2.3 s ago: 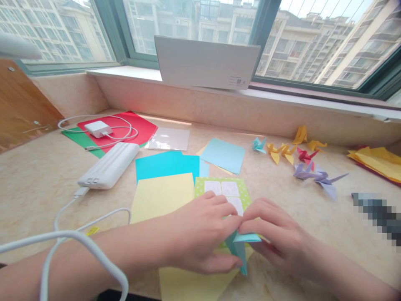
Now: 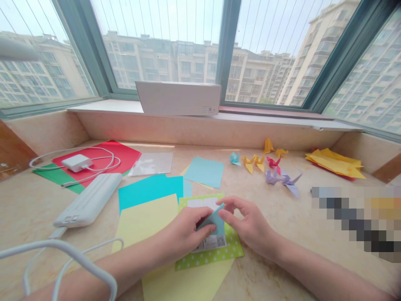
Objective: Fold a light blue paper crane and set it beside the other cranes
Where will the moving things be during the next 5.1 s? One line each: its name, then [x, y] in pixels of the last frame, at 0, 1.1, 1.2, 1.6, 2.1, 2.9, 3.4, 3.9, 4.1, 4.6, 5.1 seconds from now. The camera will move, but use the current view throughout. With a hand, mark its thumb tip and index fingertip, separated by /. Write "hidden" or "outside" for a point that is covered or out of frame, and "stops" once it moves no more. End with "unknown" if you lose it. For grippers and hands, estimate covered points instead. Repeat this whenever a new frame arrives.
light blue folded origami paper: [214, 221] [223, 192] [228, 189] [228, 189] [230, 192] [226, 214] [226, 208] [225, 212] stops
left hand: [216, 227]/[210, 234] [204, 197]/[209, 199] [196, 190]/[199, 191] [185, 179]/[191, 174] [185, 156]/[190, 153] [156, 232]/[154, 229] outside outside/[95, 291] [171, 256]/[183, 244] [202, 188]/[208, 186] [215, 196]/[217, 191]
right hand: [220, 213]/[217, 209] [230, 197]/[225, 194] [235, 190]/[230, 187] [237, 186]/[231, 182] [239, 187]/[232, 182] [231, 205]/[224, 204] [233, 200]/[225, 198] [232, 203]/[223, 202] [232, 203]/[223, 203] [232, 201]/[224, 199] [231, 204]/[224, 202]

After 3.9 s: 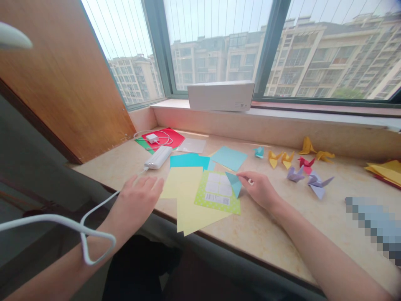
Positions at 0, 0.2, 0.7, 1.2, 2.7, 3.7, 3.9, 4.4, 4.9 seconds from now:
left hand: [155, 191]/[159, 189] [192, 189]/[200, 187] [222, 166]/[227, 166] [228, 170]/[232, 169] [230, 171]/[232, 169] [229, 182]/[234, 183] [229, 181]/[232, 180] [228, 189]/[232, 188] [229, 175]/[234, 174]

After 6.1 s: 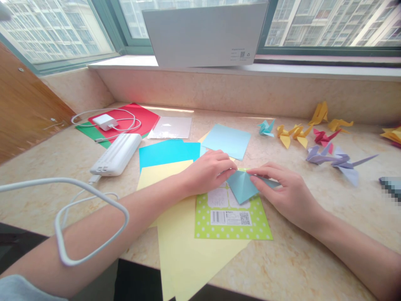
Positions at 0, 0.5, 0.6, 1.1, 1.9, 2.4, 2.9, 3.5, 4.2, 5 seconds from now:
light blue folded origami paper: [242, 186] [244, 180] [244, 180] [246, 182] [246, 179] [247, 180] [249, 180] [249, 183] [249, 183] [244, 179]
left hand: [236, 172]/[236, 174] [234, 167]/[237, 171] [235, 166]/[237, 170] [240, 170]/[243, 173] [242, 169]/[244, 163] [241, 169]/[245, 166] [243, 174]/[244, 168] [242, 172]/[241, 172] [244, 173]/[241, 173] [243, 169]/[239, 169]
right hand: [253, 179]/[247, 177] [255, 175]/[254, 168] [256, 174]/[254, 167] [254, 184]/[241, 168] [253, 181]/[250, 165] stops

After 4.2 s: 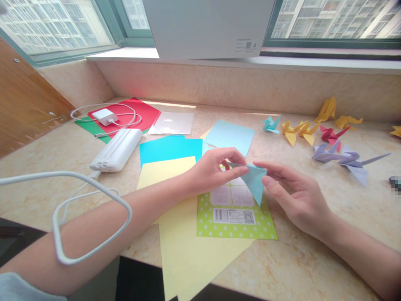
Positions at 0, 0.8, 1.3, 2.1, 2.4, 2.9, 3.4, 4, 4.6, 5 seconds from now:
light blue folded origami paper: [254, 181] [249, 177] [248, 175] [254, 187] [253, 181] [257, 182] [256, 176] [252, 179] [254, 184] [256, 167]
left hand: [249, 170]/[245, 170] [248, 166]/[244, 166] [246, 162]/[243, 160] [254, 183]/[251, 179] [253, 175]/[251, 173] [252, 174]/[258, 174] [253, 175]/[248, 174] [255, 179]/[254, 179] [254, 173]/[251, 175] [257, 168]/[249, 167]
right hand: [263, 181]/[254, 166] [263, 176]/[256, 165] [263, 174]/[261, 172] [261, 178]/[258, 175] [265, 171]/[262, 160] [265, 168]/[259, 164] [260, 180]/[257, 157] [253, 185]/[245, 171] [255, 181]/[243, 172] [269, 164]/[252, 167]

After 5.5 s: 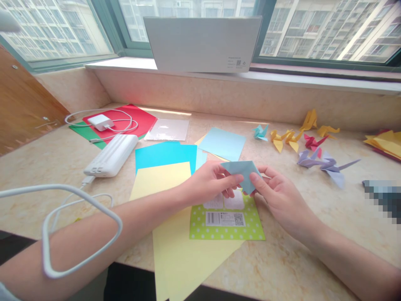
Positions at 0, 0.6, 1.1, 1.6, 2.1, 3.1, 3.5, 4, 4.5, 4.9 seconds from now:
light blue folded origami paper: [244, 175] [244, 176] [245, 175] [248, 174] [245, 168] [243, 189] [246, 196] [247, 195] [238, 170] [238, 178]
left hand: [248, 180]/[240, 188] [244, 181]/[239, 189] [244, 181]/[239, 189] [251, 184]/[245, 193] [244, 171]/[241, 181] [243, 175]/[238, 176] [246, 180]/[241, 185] [248, 177]/[240, 182] [225, 145]/[231, 162] [234, 169]/[234, 169]
right hand: [252, 174]/[245, 175] [250, 178]/[241, 173] [250, 180]/[246, 174] [251, 179]/[251, 174] [254, 176]/[249, 167] [247, 181]/[245, 165] [251, 177]/[246, 181] [258, 174]/[248, 168] [251, 177]/[245, 171] [248, 179]/[239, 169]

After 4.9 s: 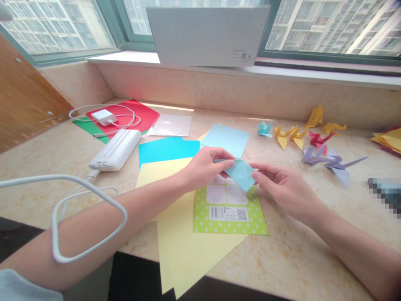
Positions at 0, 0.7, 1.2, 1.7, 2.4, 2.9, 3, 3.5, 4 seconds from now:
left hand: [237, 165]/[237, 164] [226, 154]/[235, 155] [224, 155]/[234, 159] [225, 156]/[234, 160] [222, 155]/[232, 158] [228, 160]/[232, 161] [228, 161]/[232, 161] [226, 157]/[232, 158] [223, 155]/[231, 160]

